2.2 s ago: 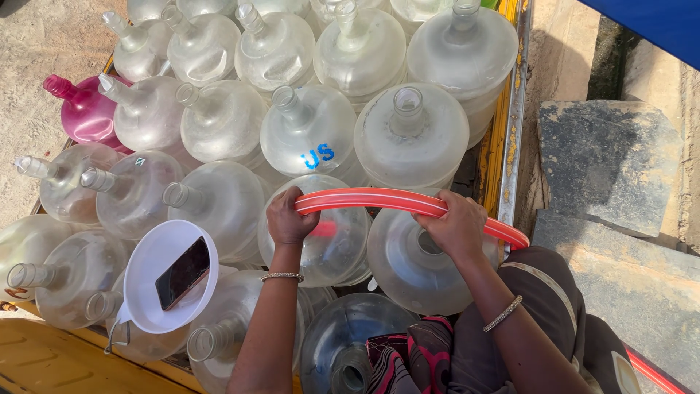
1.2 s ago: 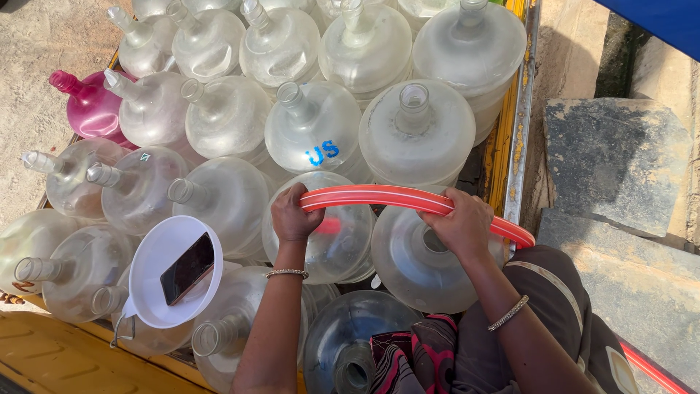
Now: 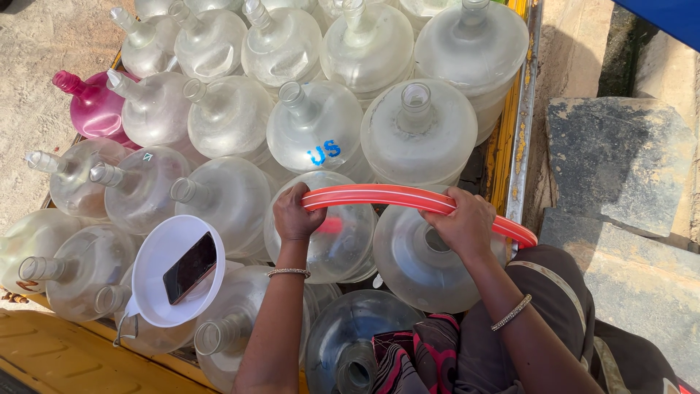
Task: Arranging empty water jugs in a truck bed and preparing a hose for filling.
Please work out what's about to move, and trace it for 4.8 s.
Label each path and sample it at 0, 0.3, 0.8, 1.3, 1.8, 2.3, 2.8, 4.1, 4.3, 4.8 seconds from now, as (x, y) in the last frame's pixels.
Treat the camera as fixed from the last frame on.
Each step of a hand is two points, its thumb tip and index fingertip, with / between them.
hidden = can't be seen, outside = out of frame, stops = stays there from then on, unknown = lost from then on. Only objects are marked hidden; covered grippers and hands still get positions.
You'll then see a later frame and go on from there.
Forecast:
left hand: (323, 197)/(307, 198) (322, 198)/(307, 202) (331, 199)/(307, 204) stops

